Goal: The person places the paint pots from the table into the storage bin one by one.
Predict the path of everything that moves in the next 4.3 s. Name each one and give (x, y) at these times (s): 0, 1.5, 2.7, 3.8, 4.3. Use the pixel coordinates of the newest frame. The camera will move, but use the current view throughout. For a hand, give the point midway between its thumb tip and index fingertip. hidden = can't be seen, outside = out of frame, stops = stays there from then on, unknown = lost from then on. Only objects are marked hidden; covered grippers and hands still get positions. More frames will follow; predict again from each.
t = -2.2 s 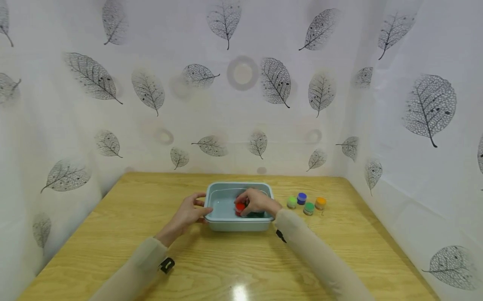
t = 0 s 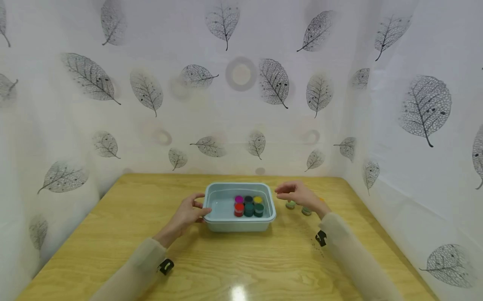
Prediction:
green paint pot: (306, 211) (305, 211) (292, 204) (267, 197) (256, 197)
right hand: (276, 195) (302, 212) (290, 206) (263, 196) (252, 198)

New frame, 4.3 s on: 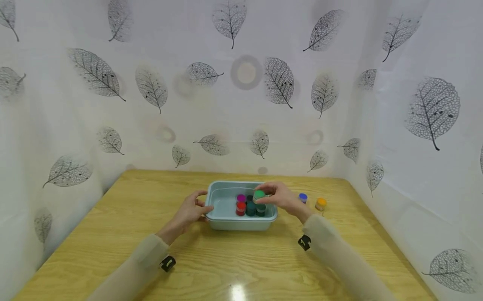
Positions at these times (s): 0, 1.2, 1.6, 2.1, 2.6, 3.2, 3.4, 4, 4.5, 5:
green paint pot: (259, 196) (237, 200) (233, 201) stops
right hand: (255, 197) (234, 200) (229, 201) (227, 201) (229, 202) (229, 201) (230, 200) stops

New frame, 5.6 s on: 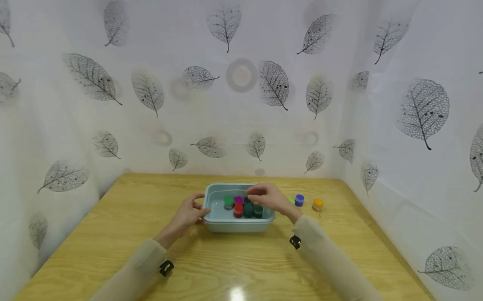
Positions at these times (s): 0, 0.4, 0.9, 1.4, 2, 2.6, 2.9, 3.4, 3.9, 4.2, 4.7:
lime green paint pot: (292, 201) (292, 201) (292, 201) (292, 201) (287, 204) (286, 205) (284, 200) (279, 194) (266, 193) (254, 197) (242, 200)
right hand: (247, 196) (259, 192) (277, 192) (288, 198) (286, 203) (285, 204) (283, 199) (276, 193) (262, 192) (250, 196) (238, 199)

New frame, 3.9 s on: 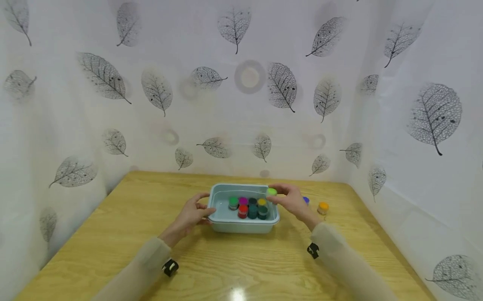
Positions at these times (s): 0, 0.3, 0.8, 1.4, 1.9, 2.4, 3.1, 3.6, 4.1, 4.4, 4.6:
lime green paint pot: (272, 194) (259, 198) (248, 200) (239, 204) (235, 204) (233, 209) stops
right hand: (267, 193) (255, 197) (243, 200) (235, 203) (231, 204) (230, 208) (230, 210) (231, 208) (237, 199) (241, 197) (244, 197)

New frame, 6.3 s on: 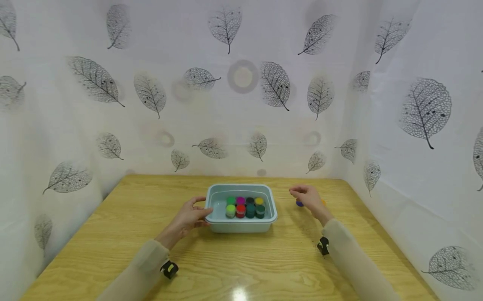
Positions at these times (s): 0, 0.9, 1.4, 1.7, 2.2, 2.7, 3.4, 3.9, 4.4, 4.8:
blue paint pot: (299, 203) (301, 200) (297, 202) (295, 203) (290, 202) (288, 197) (280, 192) (267, 195) (255, 200) (245, 203)
right hand: (290, 191) (298, 196) (295, 201) (293, 203) (288, 202) (285, 197) (277, 192) (265, 195) (250, 201) (240, 203)

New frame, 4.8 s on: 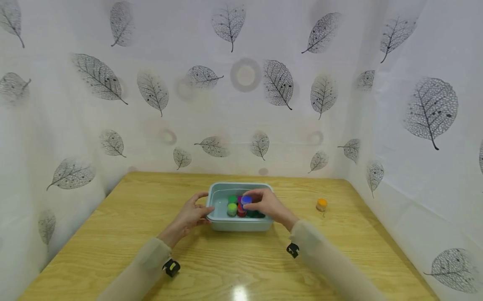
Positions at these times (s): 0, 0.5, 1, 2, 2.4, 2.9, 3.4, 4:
blue paint pot: (247, 202) (234, 202) (228, 200) (223, 197) (223, 200) stops
right hand: (242, 202) (231, 202) (224, 199) (219, 197) (220, 199) stops

